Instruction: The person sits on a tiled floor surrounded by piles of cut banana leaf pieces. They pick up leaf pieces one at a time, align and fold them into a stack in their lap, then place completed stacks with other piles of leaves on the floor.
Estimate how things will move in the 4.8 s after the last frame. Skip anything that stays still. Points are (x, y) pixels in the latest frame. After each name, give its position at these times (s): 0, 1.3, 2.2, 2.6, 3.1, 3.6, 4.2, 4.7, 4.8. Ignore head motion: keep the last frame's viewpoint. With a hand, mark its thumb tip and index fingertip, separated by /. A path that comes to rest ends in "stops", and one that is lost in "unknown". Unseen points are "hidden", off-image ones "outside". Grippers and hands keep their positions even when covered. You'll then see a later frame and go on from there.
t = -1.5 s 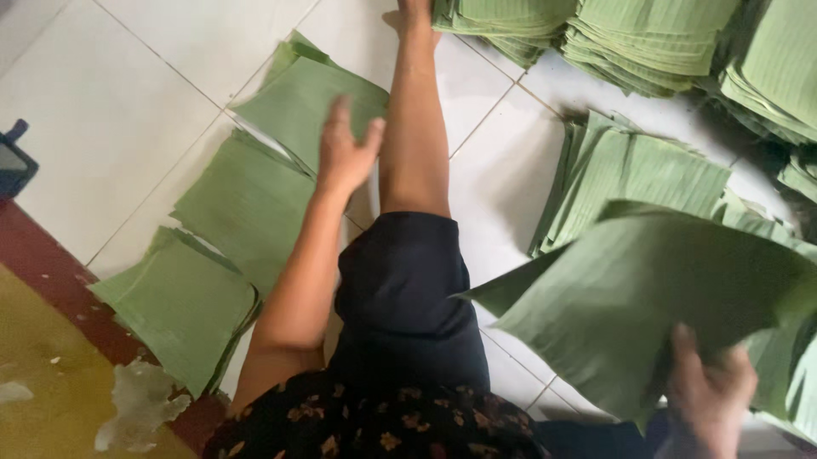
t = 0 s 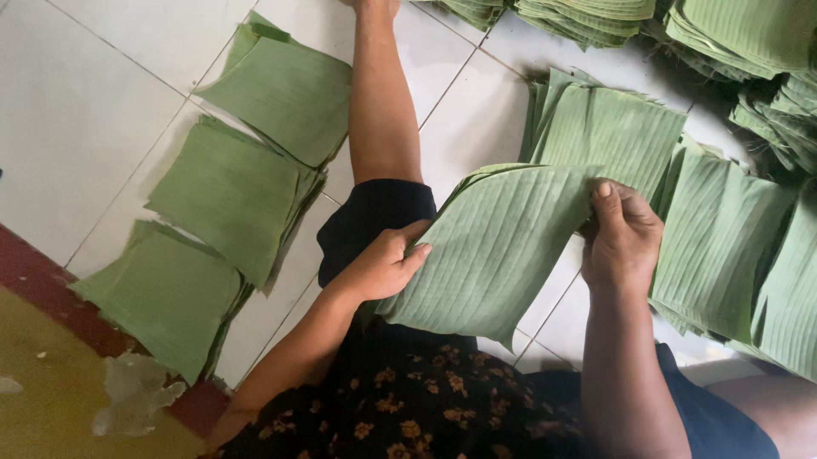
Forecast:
thin stack of banana leaf pieces: (492, 249) (243, 169) (236, 191) stops
bundle of banana leaf pieces: hidden hidden outside outside outside (603, 215) (569, 284) (549, 262) (540, 255)
left hand: (428, 244)/(435, 236) (207, 199)/(167, 187) (512, 189)/(500, 157) (519, 178)/(506, 139) (521, 175)/(510, 129) (574, 246)/(583, 212) (519, 267)/(533, 247) (503, 253)/(511, 234) (499, 247)/(507, 230)
right hand: (606, 189)/(597, 189) (600, 249)/(596, 251) (591, 207)/(618, 186) (639, 58)/outside (746, 4)/(756, 12) (667, 268)/(660, 251) (563, 302)/(574, 290) (551, 272)/(559, 260) (549, 270)/(567, 250)

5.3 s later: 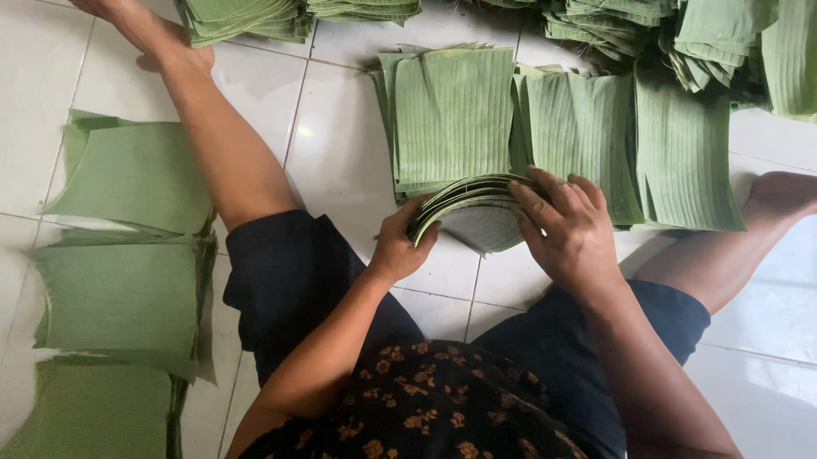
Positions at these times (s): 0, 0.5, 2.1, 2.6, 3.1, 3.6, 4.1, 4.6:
bundle of banana leaf pieces: (479, 207) (467, 208) (418, 181) (440, 186) (451, 208) (454, 189) (454, 186) (466, 222)
banana leaf piece: hidden hidden (729, 116) (570, 147) (567, 122) stops
left hand: (437, 224)/(433, 197) (436, 233)/(428, 192) (370, 205)/(368, 189) (381, 210)/(384, 191) (397, 217)/(394, 195) (390, 209)/(387, 193) (377, 207)/(378, 191) (404, 230)/(402, 206)
right hand: (521, 214)/(516, 183) (495, 231)/(498, 214) (801, 169)/(808, 173) (567, 207)/(565, 205) (480, 250)/(525, 195) (492, 228)/(527, 194) (489, 219)/(495, 204) (468, 246)/(475, 232)

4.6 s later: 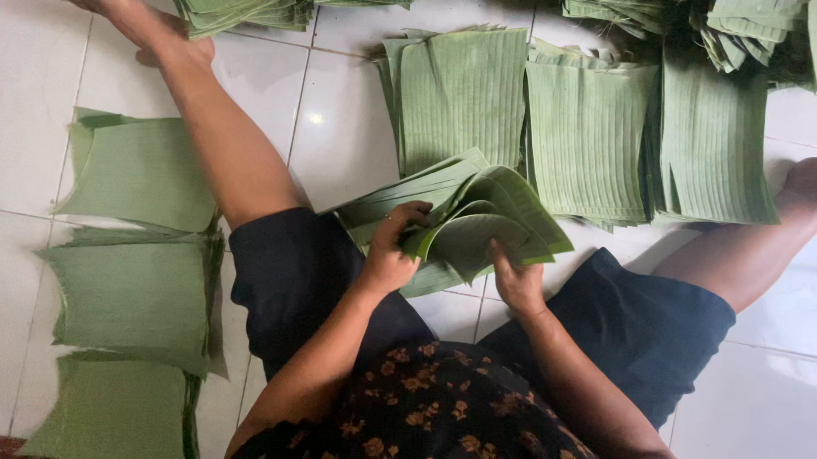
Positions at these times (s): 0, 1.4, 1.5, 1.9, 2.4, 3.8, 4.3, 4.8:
bundle of banana leaf pieces: (488, 227) (464, 235) (461, 233) (456, 208) (468, 209) (467, 223) (472, 217) (476, 219)
banana leaf piece: hidden (636, 236) (692, 218) (663, 118) (605, 123) (605, 123) hidden hidden
banana leaf piece: hidden hidden hidden hidden hidden (676, 179) (630, 145) (656, 126)
left hand: (427, 235)/(425, 212) (429, 237)/(435, 216) (421, 225)/(423, 211) (403, 215)/(406, 203) (412, 222)/(414, 210) (427, 225)/(427, 215) stops
right hand: (489, 247)/(495, 232) (728, 190)/(745, 189) (779, 172)/(800, 165) (666, 208)/(669, 206) (588, 225)/(588, 217) (770, 131)/(811, 113) (644, 209)/(660, 209) (619, 203)/(622, 186)

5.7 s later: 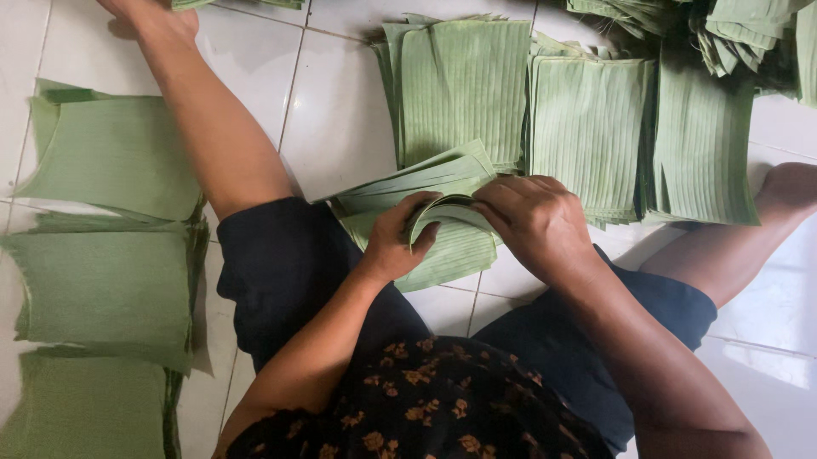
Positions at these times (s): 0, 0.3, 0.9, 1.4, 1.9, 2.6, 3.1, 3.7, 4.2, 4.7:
bundle of banana leaf pieces: (457, 214) (457, 218) (454, 258) (491, 267) (443, 231) (440, 243) (469, 210) (457, 226) (470, 226) (486, 216)
banana leaf piece: hidden (492, 202) (532, 71) (484, 83) stops
left hand: (436, 227)/(437, 196) (434, 225)/(436, 199) (418, 243)/(426, 229) (450, 261)/(467, 242) (434, 197)/(417, 140) (422, 226)/(423, 224) (421, 227)/(426, 212) (414, 223)/(413, 211) (424, 227)/(434, 204) (432, 229)/(434, 208)
right hand: (476, 211)/(482, 198) (524, 207)/(529, 196) (580, 128)/(581, 131) (519, 158)/(500, 161) (499, 222)/(501, 217) (484, 234)/(493, 230) (507, 243)/(527, 221) (483, 240)/(489, 230) (474, 242)/(488, 218) (496, 231)/(497, 216)

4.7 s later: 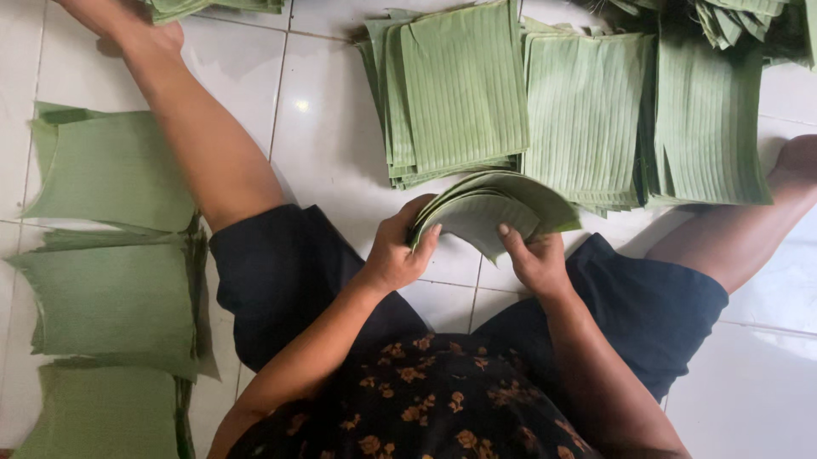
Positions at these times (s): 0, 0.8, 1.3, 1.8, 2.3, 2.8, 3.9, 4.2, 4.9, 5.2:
bundle of banana leaf pieces: (492, 210) (479, 227) (503, 227) (518, 218) (486, 192) (491, 188) (479, 218) (480, 216) (485, 210) (486, 200)
banana leaf piece: hidden (554, 201) (786, 65) (616, 105) stops
banana leaf piece: hidden hidden hidden hidden hidden hidden (554, 44) (487, 63) (485, 55) (485, 55)
left hand: (434, 228)/(436, 206) (447, 236)/(454, 204) (469, 225)/(481, 210) (498, 210)/(511, 192) (453, 199)/(459, 172) (448, 202)/(452, 181) (435, 221)/(444, 208) (441, 219)/(450, 207) (437, 203)/(446, 184) (438, 204)/(444, 186)
right hand: (503, 226)/(504, 210) (643, 199)/(653, 179) outside (698, 177)/(661, 172) (537, 249)/(555, 174) (550, 190)/(559, 159) (598, 100)/(596, 106) (557, 134)/(543, 144) (521, 233)/(518, 192) (523, 209)/(529, 189)

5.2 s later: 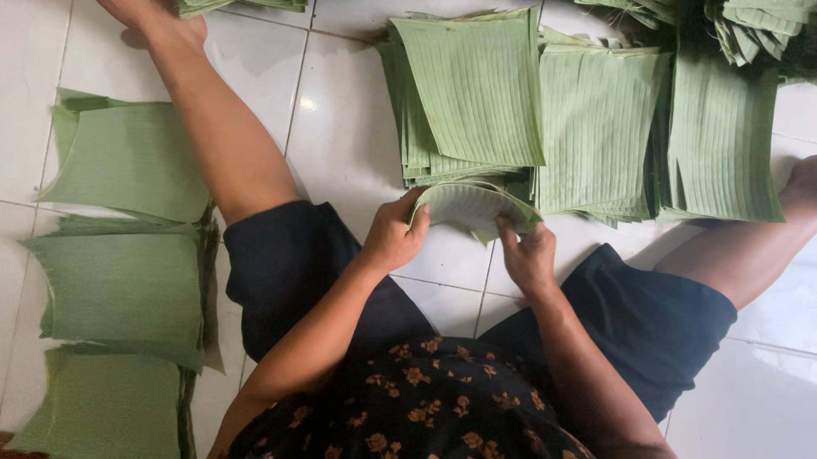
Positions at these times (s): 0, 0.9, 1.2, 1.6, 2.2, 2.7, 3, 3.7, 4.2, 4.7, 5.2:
bundle of banana leaf pieces: (475, 208) (341, 192) (143, 231) (156, 253) (131, 275) stops
thick stack of banana leaf pieces: hidden hidden hidden hidden outside outside outside outside outside (428, 221) (465, 255)
left hand: (426, 210)/(432, 194) (283, 239)/(277, 220) (100, 295)/(79, 285) (117, 318)/(94, 313) (197, 197)/(151, 177) outside outside outside (243, 69)/(221, 18) (314, 318)/(369, 261) (410, 292)/(417, 262)
right hand: (502, 217)/(508, 199) (465, 248)/(455, 243) (461, 246)/(455, 247) (458, 247)/(452, 250) (450, 248)/(445, 253) (462, 220)/(455, 232) (457, 220)/(450, 233) (457, 224)/(448, 237) (436, 228)/(471, 187) (484, 283)/(486, 266) (531, 314)/(530, 295)

